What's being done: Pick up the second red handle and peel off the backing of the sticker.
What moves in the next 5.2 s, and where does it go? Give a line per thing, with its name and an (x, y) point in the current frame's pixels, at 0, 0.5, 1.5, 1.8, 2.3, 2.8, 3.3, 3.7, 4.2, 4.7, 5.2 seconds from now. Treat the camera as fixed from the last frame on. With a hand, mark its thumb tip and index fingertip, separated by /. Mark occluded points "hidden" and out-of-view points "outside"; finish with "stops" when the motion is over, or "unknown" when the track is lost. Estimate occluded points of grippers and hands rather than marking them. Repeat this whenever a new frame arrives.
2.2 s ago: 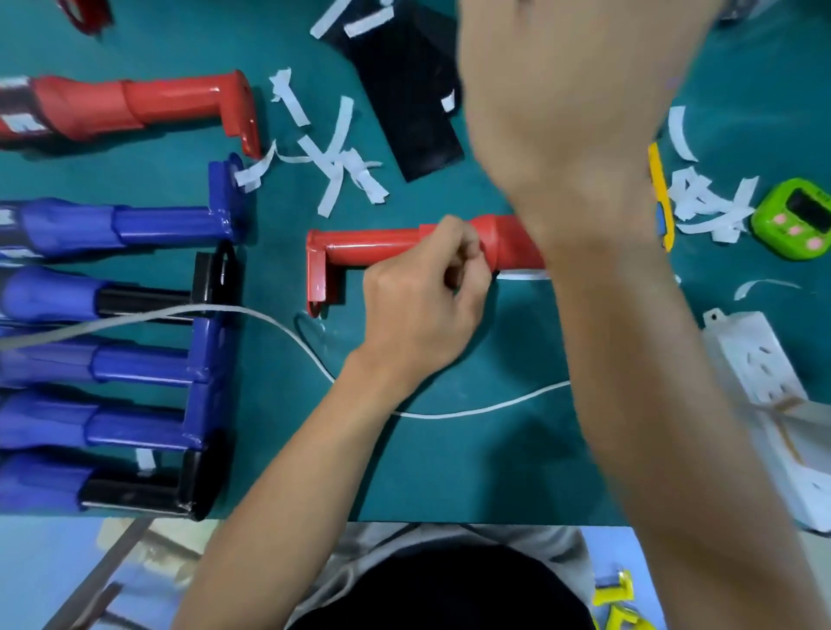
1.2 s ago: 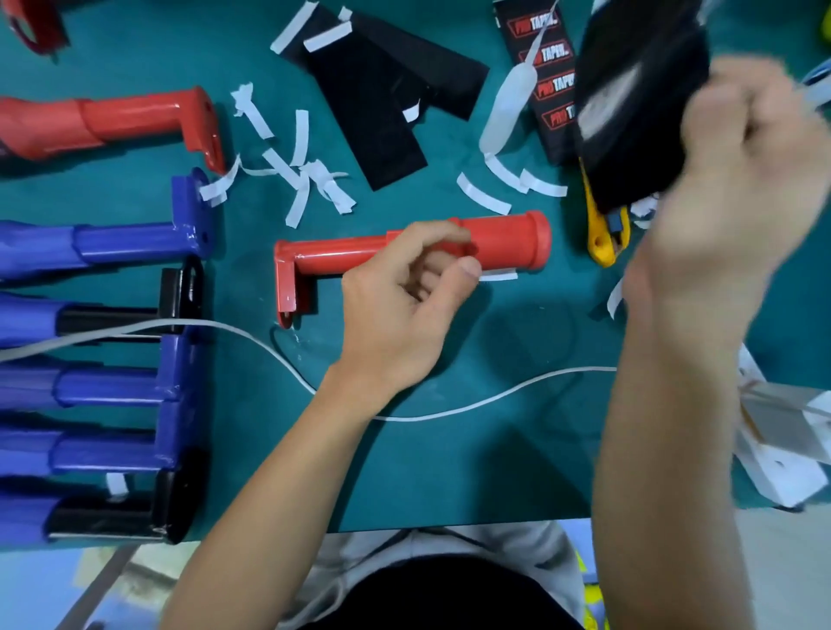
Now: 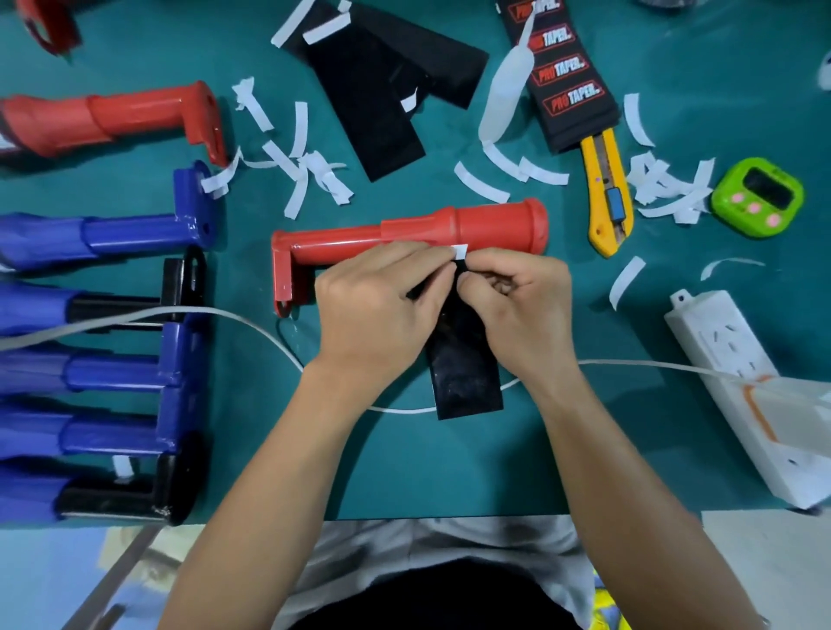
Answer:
black ProTaper sticker: (461, 335) (452, 349) (452, 360) (460, 361) (460, 356) (459, 335) (462, 337) (465, 345) (471, 337) (467, 312) (446, 355)
white backing strip: (457, 252) (441, 259) (440, 269) (442, 270) (448, 265) (438, 243) (439, 245) (446, 252) (452, 245) (389, 222) hidden
left hand: (439, 251)/(440, 245) (427, 262)/(429, 253) (427, 271)/(434, 266) (428, 273)/(436, 273) (432, 263)/(438, 255) (424, 247)/(433, 244) (431, 252)/(441, 246) (434, 257)/(450, 247) (442, 249)/(450, 239) (353, 210)/(362, 209) (327, 196)/(326, 162)
right hand: (465, 280)/(464, 291) (454, 278)/(431, 279) (455, 282)/(435, 289) (455, 280)/(433, 286) (465, 282)/(441, 280) (452, 257)/(427, 253) (458, 259)/(434, 262) (467, 272)/(469, 292) (470, 268)/(470, 287) (474, 263)/(484, 275) (443, 312)/(440, 312)

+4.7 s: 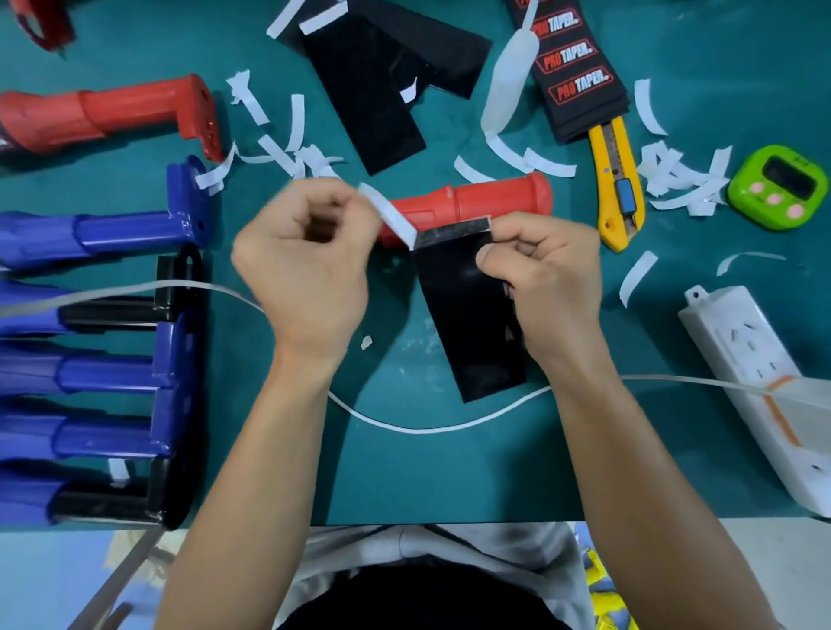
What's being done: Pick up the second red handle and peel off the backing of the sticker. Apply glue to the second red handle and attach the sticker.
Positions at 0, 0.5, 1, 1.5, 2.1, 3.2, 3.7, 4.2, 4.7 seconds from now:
red plastic handle: (415, 212) (404, 221) (393, 208) (389, 200) (387, 211) (380, 203) (384, 222) (387, 223) (393, 199)
black ProTaper sticker: (470, 309) (448, 353) (468, 374) stops
translucent glue bottle: (510, 81) (510, 81) (510, 81) (510, 81) (602, 140) (620, 135) (621, 135) (658, 149) (667, 152)
left hand: (350, 203)/(360, 202) (324, 189)/(322, 154) (400, 238)/(399, 178) (403, 224)/(398, 167) (435, 237)/(409, 180) (443, 233)/(414, 169) (437, 203)/(429, 179) (410, 257)/(390, 198) (418, 213)/(402, 173)
right hand: (478, 258)/(488, 271) (446, 310)/(442, 309) (453, 323)/(473, 315) (548, 118)/(550, 21) (600, 147)/(619, 124) (613, 151)/(598, 143) (604, 149)/(598, 147) (581, 165)/(580, 148) (569, 162)/(586, 164)

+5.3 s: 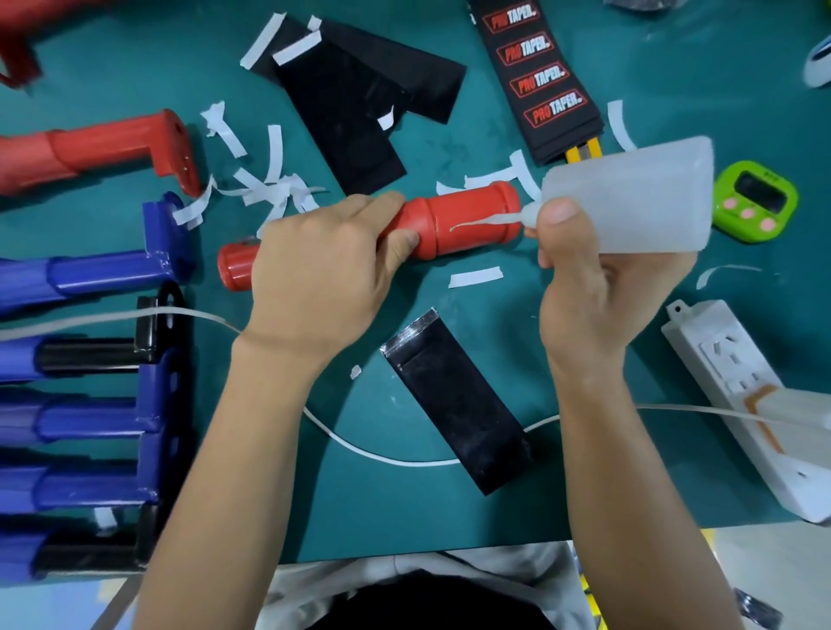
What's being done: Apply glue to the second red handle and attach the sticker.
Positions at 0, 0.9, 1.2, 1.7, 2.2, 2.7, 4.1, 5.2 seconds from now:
translucent glue bottle: (626, 199) (577, 219) (576, 219) (576, 220) (582, 220) (591, 218) (614, 220) (599, 223)
right hand: (562, 189)/(550, 208) (519, 212)/(524, 215) (517, 211)/(522, 214) (524, 202)/(522, 206) (518, 213)/(539, 209) (526, 208)/(548, 208) (549, 203)/(544, 224) (529, 204)/(563, 197)

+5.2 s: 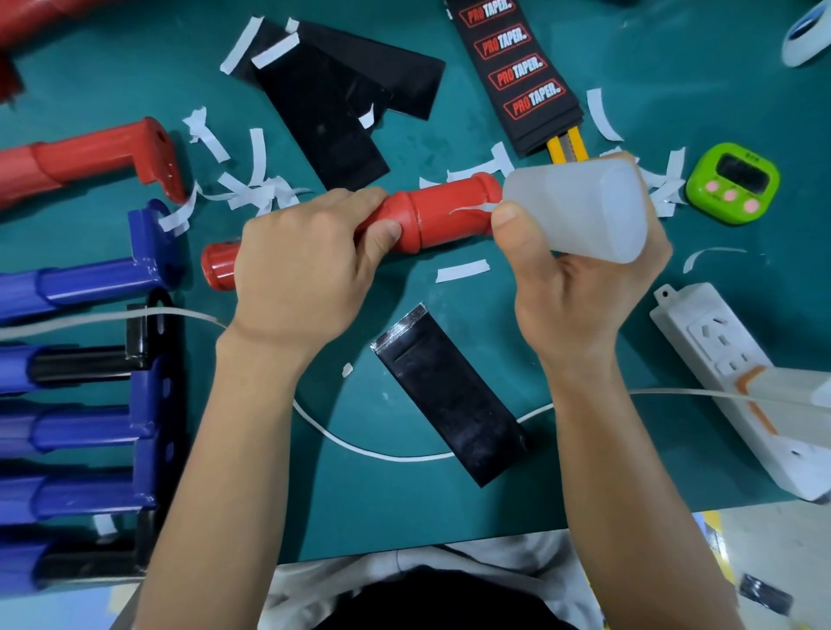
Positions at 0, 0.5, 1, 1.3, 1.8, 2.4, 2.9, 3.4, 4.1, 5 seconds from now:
black ProTaper sticker: (449, 394) (449, 394) (449, 394) (449, 394) (449, 394) (420, 365) (526, 330) (468, 315) (466, 308) (464, 304)
translucent glue bottle: (575, 208) (612, 191) (652, 173) (605, 102) (538, 107) (472, 112) stops

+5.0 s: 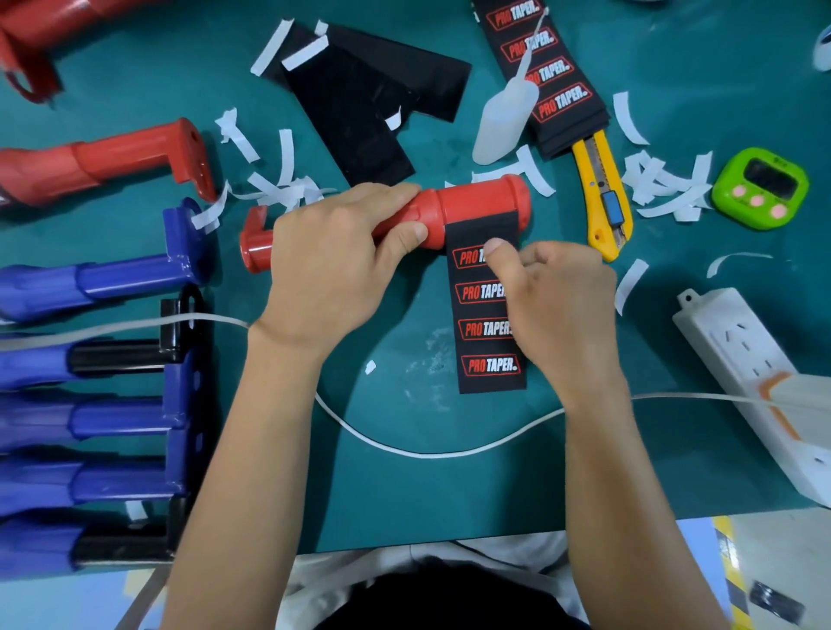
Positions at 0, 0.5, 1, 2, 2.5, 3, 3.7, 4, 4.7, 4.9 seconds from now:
red plastic handle: (388, 222) (387, 222) (387, 224) (390, 226) (387, 203) (445, 223) (468, 263) (438, 259) (463, 232) (464, 225)
black ProTaper sticker: (487, 305) (486, 301) (488, 301) (484, 301) (487, 236) (529, 186) (472, 183) (421, 153) (364, 226) (364, 238)
left hand: (419, 213)/(410, 184) (418, 211)/(408, 180) (465, 209)/(417, 199) (424, 256)/(413, 186) (439, 226)/(392, 158) (477, 243)/(466, 206) (468, 222)/(518, 239) (410, 190)/(483, 245) (400, 249)/(338, 150) (396, 259)/(368, 215)
right hand: (493, 240)/(530, 299) (499, 216)/(510, 177) (496, 211)/(510, 182) (507, 207)/(511, 178) (487, 236)/(491, 227) (544, 183)/(536, 140) (403, 124)/(441, 147) (456, 168)/(459, 111) (461, 255)/(413, 180) (472, 225)/(419, 184)

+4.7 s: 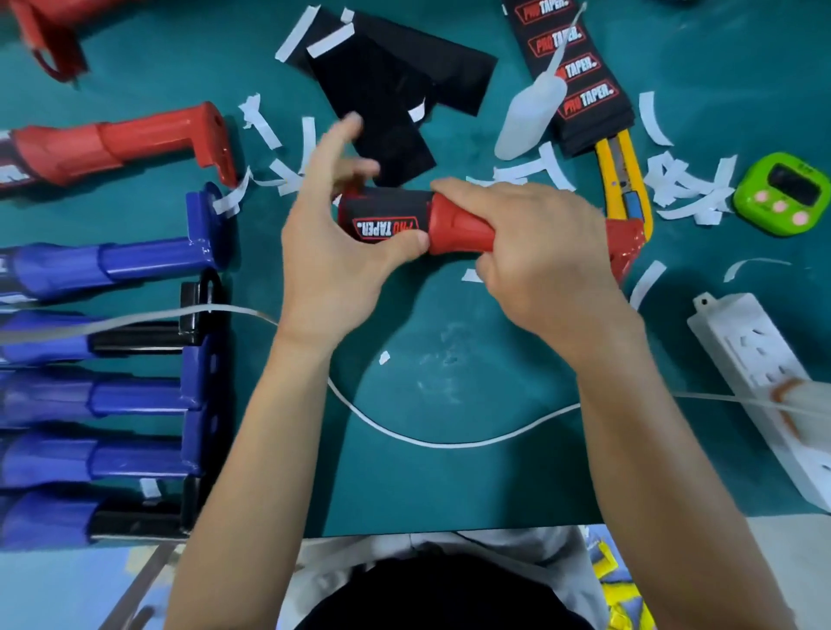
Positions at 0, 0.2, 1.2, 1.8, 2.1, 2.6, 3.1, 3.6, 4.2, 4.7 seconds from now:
red plastic handle: (483, 227) (485, 220) (490, 236) (493, 234) (492, 235) (495, 241) (504, 230) (495, 224) (494, 221) (490, 216)
black ProTaper sticker: (386, 217) (385, 229) (398, 240) (393, 243) (394, 243) (398, 248) (407, 252) (397, 245) (396, 245) (396, 239)
yellow utility knife: (625, 186) (625, 186) (625, 186) (625, 186) (625, 186) (625, 186) (625, 186) (625, 185) (747, 141) (562, 253)
left hand: (420, 242)/(362, 140) (415, 252)/(390, 206) (411, 271)/(383, 264) (391, 273)/(383, 211) (392, 269)/(386, 212) (384, 261)/(387, 213) (434, 277)/(411, 212) (411, 277)/(394, 226) (410, 264)/(392, 225) (410, 250)/(394, 220)
right hand: (480, 250)/(436, 174) (492, 221)/(441, 178) (425, 264)/(435, 270) (438, 249)/(437, 257) (435, 248)/(438, 256) (430, 254)/(430, 235) (433, 253)/(434, 211) (643, 240)/(617, 174) (716, 190)/(727, 186) (552, 272)/(583, 204)

